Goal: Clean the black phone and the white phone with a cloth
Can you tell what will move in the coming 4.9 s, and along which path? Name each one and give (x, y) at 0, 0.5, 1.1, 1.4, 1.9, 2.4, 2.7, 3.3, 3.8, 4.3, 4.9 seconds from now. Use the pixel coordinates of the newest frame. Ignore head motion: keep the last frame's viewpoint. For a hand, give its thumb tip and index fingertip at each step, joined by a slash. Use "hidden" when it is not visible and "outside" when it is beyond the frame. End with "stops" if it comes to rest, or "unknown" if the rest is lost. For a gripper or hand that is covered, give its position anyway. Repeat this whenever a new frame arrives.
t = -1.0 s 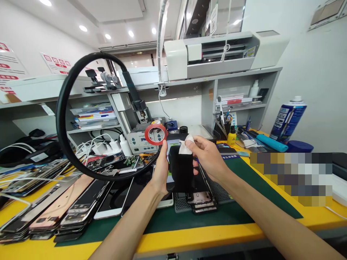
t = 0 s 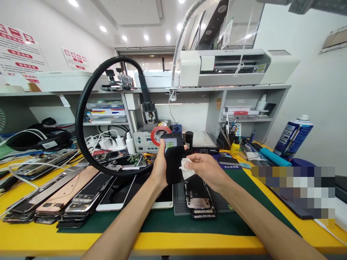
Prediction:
black phone screen: (175, 157) (171, 155) (170, 149) (172, 150) (170, 149) (170, 152) (174, 151) (181, 154) (186, 158) (189, 172) (140, 181)
small white cloth: (187, 168) (181, 163) (184, 169) (173, 172) (181, 164) (173, 171) (174, 168) (176, 167) (181, 170) (195, 145) (214, 145)
left hand: (164, 140)/(185, 146) (160, 139)/(183, 144) (156, 139)/(181, 142) (157, 141)/(183, 146) (157, 142)/(182, 143) (156, 144)/(179, 145) (160, 144)/(181, 144) (171, 146)/(189, 147) (178, 148)/(197, 153) (182, 150)/(204, 170) (124, 162)/(157, 169)
right hand: (183, 164)/(184, 162) (180, 158)/(183, 175) (178, 165)/(182, 170) (169, 169)/(174, 172) (178, 160)/(182, 169) (171, 170)/(178, 166) (174, 167)/(181, 163) (176, 166)/(186, 159) (180, 166)/(184, 158) (195, 143)/(196, 150) (211, 144)/(211, 145)

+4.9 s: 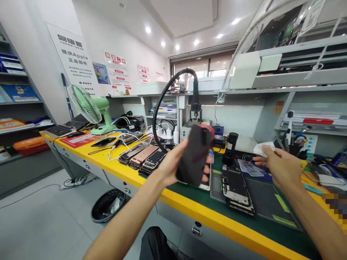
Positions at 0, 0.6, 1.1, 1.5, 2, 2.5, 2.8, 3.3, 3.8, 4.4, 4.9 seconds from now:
black phone screen: (194, 155) (149, 149) (153, 155) (153, 158) (153, 161) (153, 162) (153, 163) (155, 157) stops
small white cloth: (263, 149) (250, 151) (251, 152) (252, 151) (252, 152) (250, 156) (258, 166) (256, 182) hidden hidden hidden
left hand: (187, 140)/(209, 149) (156, 152)/(143, 145) (166, 154)/(157, 143) (168, 155)/(160, 146) (169, 155)/(158, 150) unknown
right hand: (259, 147)/(259, 149) (250, 150)/(248, 155) (251, 151)/(249, 155) (252, 151)/(249, 154) (251, 151)/(249, 156) (249, 155)/(250, 158) (253, 164)/(262, 172) (253, 167)/(270, 173) (237, 166)/(238, 172) (234, 173)/(239, 175) (232, 170)/(241, 178)

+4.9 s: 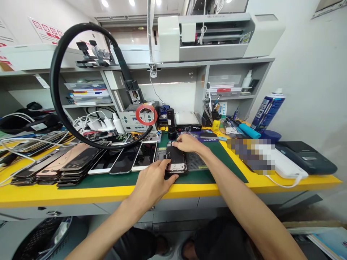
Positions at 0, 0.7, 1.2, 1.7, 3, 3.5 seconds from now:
stack of phone screen assemblies: (176, 157) (177, 158) (176, 159) (172, 150) (165, 146) (160, 147)
left hand: (175, 174)/(170, 162) (174, 174)/(170, 160) (182, 175)/(171, 163) (181, 160)/(159, 137) (169, 157)/(165, 152) (169, 155)/(163, 155)
right hand: (172, 143)/(179, 148) (175, 143)/(177, 138) (175, 145)/(172, 139) (174, 139)/(172, 132) (173, 123)/(166, 133) (169, 129)/(167, 132)

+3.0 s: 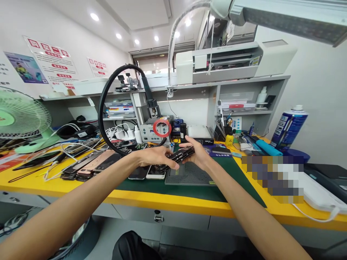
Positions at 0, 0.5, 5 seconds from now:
stack of phone screen assemblies: (177, 157) (174, 157) (76, 150)
left hand: (180, 168)/(177, 163) (180, 165)/(175, 166) (45, 169)/(44, 172)

